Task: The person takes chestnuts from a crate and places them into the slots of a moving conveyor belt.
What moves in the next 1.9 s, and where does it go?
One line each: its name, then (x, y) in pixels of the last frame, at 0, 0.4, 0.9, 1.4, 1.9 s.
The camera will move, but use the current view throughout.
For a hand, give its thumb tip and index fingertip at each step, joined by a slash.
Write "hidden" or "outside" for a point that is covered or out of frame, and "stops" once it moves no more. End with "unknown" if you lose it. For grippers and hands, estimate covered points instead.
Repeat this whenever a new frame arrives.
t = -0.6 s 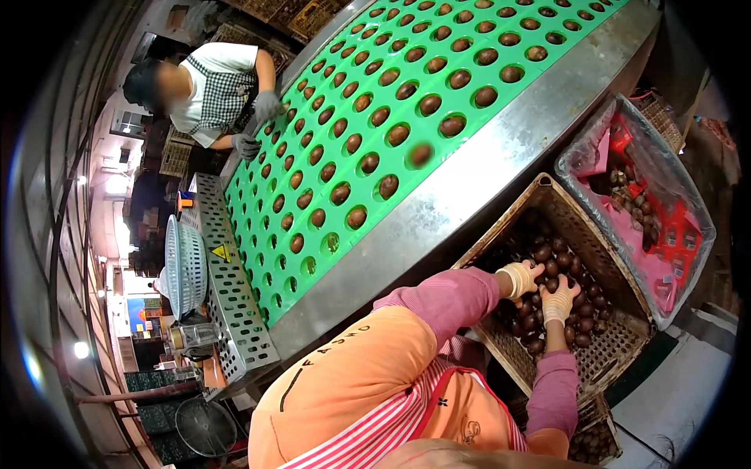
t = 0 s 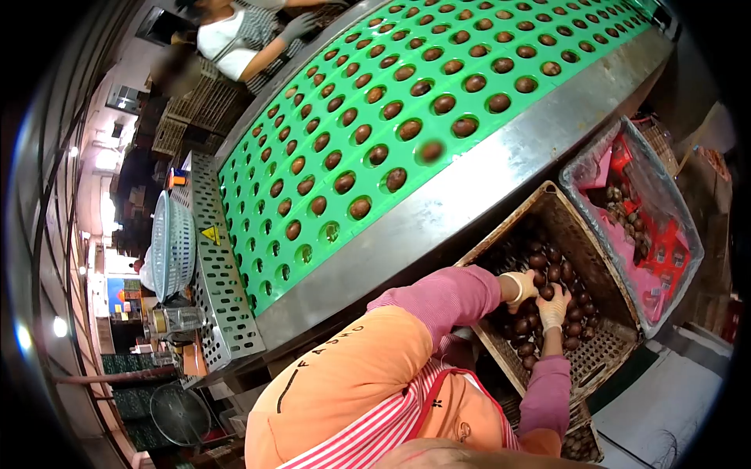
handful of dark brown chestnuts: (536, 280) (500, 287) (259, 280) (265, 250) (271, 227)
handful of dark brown chestnuts: (549, 292) (516, 295) (293, 244) (266, 223) (246, 208)
left hand: (508, 313)/(534, 297) (498, 317)/(512, 277) (262, 282)/(268, 274) (261, 238)/(259, 240) (275, 225)/(266, 222)
right hand: (539, 296)/(552, 282) (500, 303)/(511, 263) (298, 259)/(285, 240) (324, 243)/(326, 236) (247, 214)/(243, 203)

